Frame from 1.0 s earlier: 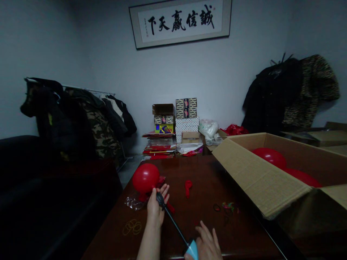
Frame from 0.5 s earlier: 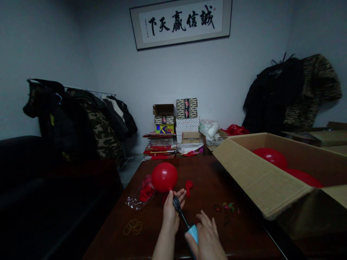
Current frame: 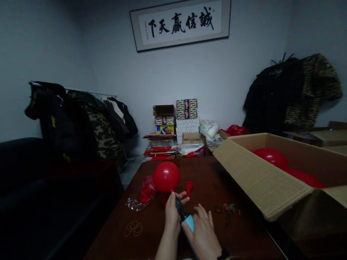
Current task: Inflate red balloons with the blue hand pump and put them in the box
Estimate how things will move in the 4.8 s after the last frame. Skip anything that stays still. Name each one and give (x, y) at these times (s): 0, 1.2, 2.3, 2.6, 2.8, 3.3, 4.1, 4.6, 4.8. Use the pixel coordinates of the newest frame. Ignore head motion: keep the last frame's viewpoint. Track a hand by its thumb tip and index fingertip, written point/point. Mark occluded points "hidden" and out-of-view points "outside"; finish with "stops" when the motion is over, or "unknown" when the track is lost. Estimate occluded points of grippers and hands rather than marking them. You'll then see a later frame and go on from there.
red balloon: (166, 177) (150, 178) (166, 179) (165, 182) (156, 177) (143, 179) (162, 178) (162, 177) (162, 182)
blue hand pump: (188, 223) (193, 248) (190, 222) (187, 220) (187, 228) (191, 245) (190, 231) (187, 221) (187, 224)
left hand: (175, 191)/(177, 197) (155, 188)/(158, 192) (177, 192)/(179, 197) (174, 190)/(175, 195) (166, 188)/(168, 191) (154, 187)/(155, 190) (173, 191)/(174, 195) stops
right hand: (186, 223)/(190, 220) (191, 246)/(195, 243) (189, 221)/(193, 218) (186, 221)/(191, 217) (186, 230)/(190, 223) (188, 245)/(193, 240) (188, 231)/(193, 223) (185, 222)/(189, 217) (185, 227)/(189, 220)

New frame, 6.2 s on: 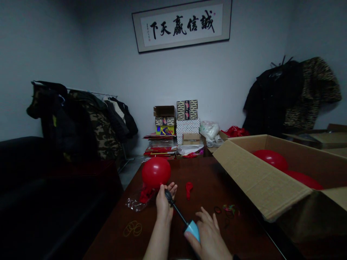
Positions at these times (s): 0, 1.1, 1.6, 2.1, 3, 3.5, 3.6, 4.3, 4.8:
red balloon: (156, 173) (161, 177) (158, 179) (166, 179) (166, 181) (154, 180) (155, 178) (159, 177) (168, 180)
blue hand pump: (192, 230) (191, 227) (201, 246) (198, 239) (192, 228) (197, 248) (198, 251) (196, 242) (190, 227)
left hand: (164, 185)/(166, 188) (170, 185)/(172, 190) (167, 185)/(169, 189) (175, 189)/(176, 194) (174, 187)/(177, 194) (163, 186)/(165, 191) (163, 186)/(164, 191) (168, 188)/(170, 193) (175, 193)/(177, 198)

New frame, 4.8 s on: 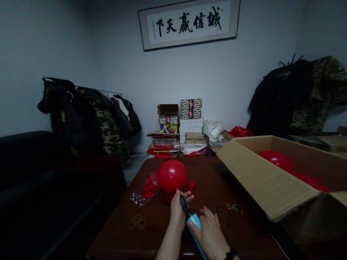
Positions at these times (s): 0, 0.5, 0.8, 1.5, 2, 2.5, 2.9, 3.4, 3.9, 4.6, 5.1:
red balloon: (172, 176) (167, 176) (160, 174) (154, 172) (157, 172) (162, 173) (166, 175) (168, 174) (151, 170) (164, 171) (171, 172)
blue hand pump: (194, 222) (190, 221) (193, 233) (197, 245) (196, 239) (191, 227) (188, 218) (188, 222) (194, 238) (196, 239) (193, 226)
left hand: (179, 189)/(181, 195) (177, 188)/(179, 195) (167, 184)/(170, 189) (162, 183)/(164, 187) (167, 184)/(169, 188) (175, 186)/(176, 192) (176, 188)/(178, 194) (174, 185)/(177, 192) (161, 178)/(163, 182) (170, 182)/(172, 186) (177, 186)/(180, 191)
right hand: (193, 222)/(197, 218) (190, 223)/(194, 219) (191, 237)/(196, 230) (193, 247)/(201, 244) (192, 243)/(198, 236) (190, 227)/(193, 222) (188, 218)/(191, 212) (187, 223)/(190, 221) (192, 247)/(197, 239) (192, 241)/(197, 236) (191, 226)/(195, 222)

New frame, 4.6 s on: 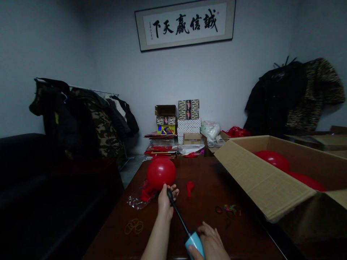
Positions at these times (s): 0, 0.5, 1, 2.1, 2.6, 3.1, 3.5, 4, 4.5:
red balloon: (161, 173) (168, 174) (168, 173) (161, 170) (171, 173) (170, 171) (163, 176) (152, 174) (160, 168)
blue hand pump: (194, 243) (192, 230) (187, 223) (195, 247) (192, 232) (187, 219) (190, 227) (197, 244) (196, 242)
left hand: (167, 184)/(169, 188) (175, 188)/(177, 194) (176, 188)/(178, 195) (165, 179)/(167, 184) (175, 184)/(177, 190) (176, 186)/(179, 193) (170, 184)/(173, 190) (163, 181)/(165, 185) (169, 181)/(172, 186)
right hand: (190, 245)/(195, 240) (189, 229)/(193, 225) (186, 222)/(189, 218) unknown

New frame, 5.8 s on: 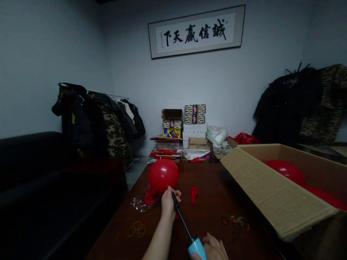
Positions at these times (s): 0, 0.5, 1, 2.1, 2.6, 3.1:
red balloon: (164, 176) (163, 176) (173, 176) (155, 174) (164, 174) (170, 176)
blue hand pump: (196, 248) (199, 256) (196, 237) (198, 253) (199, 256) (197, 246)
left hand: (171, 185)/(173, 192) (169, 184)/(171, 190) (181, 191)/(183, 197) (166, 183)/(168, 189) (168, 185)/(170, 190) (176, 189)/(178, 195)

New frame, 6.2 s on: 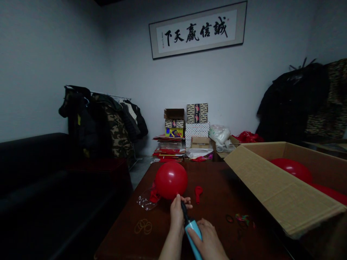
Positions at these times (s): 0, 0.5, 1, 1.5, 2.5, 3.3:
red balloon: (171, 180) (160, 174) (162, 175) (165, 176) (167, 179) (156, 177)
blue hand pump: (192, 230) (199, 252) (203, 254) (202, 241) (196, 230) (201, 252)
left hand: (180, 192)/(183, 200) (167, 185)/(170, 190) (170, 184)/(172, 189) (176, 187)/(179, 193) (178, 188)/(182, 195) (167, 185)/(169, 189)
right hand: (190, 227)/(194, 226) (195, 253)/(201, 253) (199, 252)/(205, 251) (197, 241)/(202, 236) (193, 230)/(198, 226) unknown

